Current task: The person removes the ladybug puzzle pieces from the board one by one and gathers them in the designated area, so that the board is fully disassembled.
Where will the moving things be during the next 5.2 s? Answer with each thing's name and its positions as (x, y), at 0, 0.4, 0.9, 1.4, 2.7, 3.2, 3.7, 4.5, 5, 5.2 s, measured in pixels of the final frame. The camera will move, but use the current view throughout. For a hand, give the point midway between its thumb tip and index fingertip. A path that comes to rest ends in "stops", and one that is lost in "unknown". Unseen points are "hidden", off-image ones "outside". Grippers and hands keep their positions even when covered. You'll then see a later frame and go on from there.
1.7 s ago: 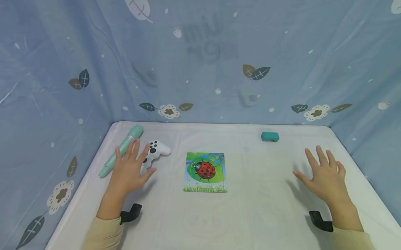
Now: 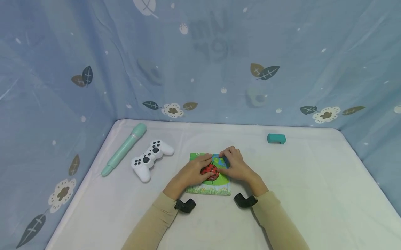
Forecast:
blue and green corner puzzle piece: (220, 161) (220, 161) (220, 161) (220, 161) (291, 163) (297, 165) stops
left hand: (215, 166) (214, 166) (214, 166) (214, 167) (214, 167) (214, 166) (214, 167) (204, 165) stops
right hand: (220, 164) (219, 164) (219, 163) (222, 162) (296, 162) (303, 164) (304, 163) (254, 157) (216, 161) (213, 162)

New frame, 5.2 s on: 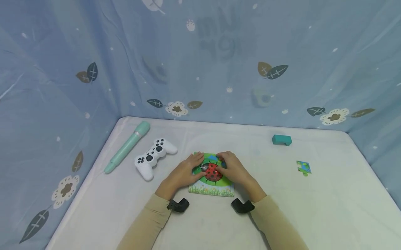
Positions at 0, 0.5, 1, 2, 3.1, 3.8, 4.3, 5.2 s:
blue, green and red edge puzzle piece: (212, 161) (213, 160) (212, 160) (257, 157) (277, 161) stops
right hand: (217, 162) (216, 162) (216, 161) (262, 158) (284, 162) (256, 160) (217, 160) (206, 167)

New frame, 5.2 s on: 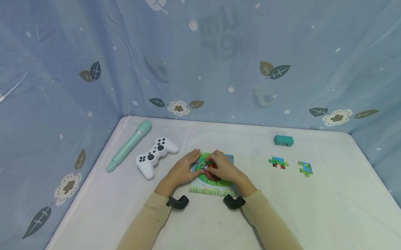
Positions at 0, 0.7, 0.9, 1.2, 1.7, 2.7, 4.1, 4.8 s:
green corner puzzle piece: (202, 160) (203, 160) (203, 160) (204, 159) (214, 154) (255, 158) stops
right hand: (207, 167) (207, 160) (206, 160) (207, 160) (218, 155) (260, 158) (230, 175) (230, 174)

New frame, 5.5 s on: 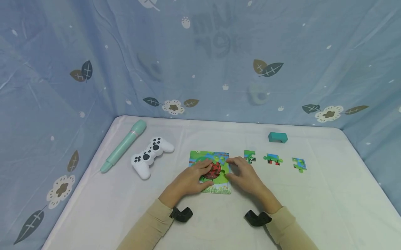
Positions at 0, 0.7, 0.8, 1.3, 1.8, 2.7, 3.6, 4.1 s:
red and lime edge puzzle piece: (221, 168) (259, 164) (268, 168) (301, 178) (302, 180) hidden (302, 181) (302, 181)
right hand: (228, 168) (266, 166) (275, 169) (309, 179) (310, 182) (281, 174) (210, 168) (208, 170)

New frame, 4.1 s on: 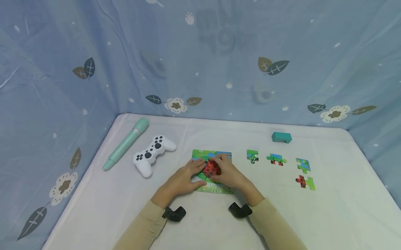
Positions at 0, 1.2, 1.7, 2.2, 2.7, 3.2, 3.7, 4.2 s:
red black-spotted puzzle piece: (212, 169) (212, 168) (220, 165) (255, 168) (278, 176) stops
right hand: (210, 169) (213, 167) (222, 162) (258, 167) (281, 175) (282, 177) (284, 175) (263, 173)

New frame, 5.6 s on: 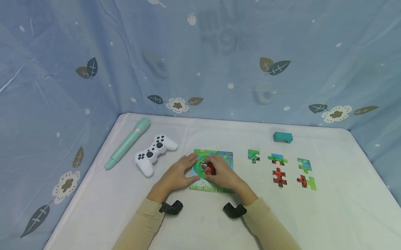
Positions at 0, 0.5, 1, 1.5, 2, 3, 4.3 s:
green edge puzzle piece with red tab: (202, 169) (202, 168) (202, 167) (210, 158) (240, 161) (256, 172) (256, 173)
left hand: (199, 168) (199, 168) (199, 168) (199, 168) (199, 168) (199, 168) (220, 185)
right hand: (205, 170) (204, 170) (204, 168) (215, 159) (243, 162) (260, 174) (224, 180)

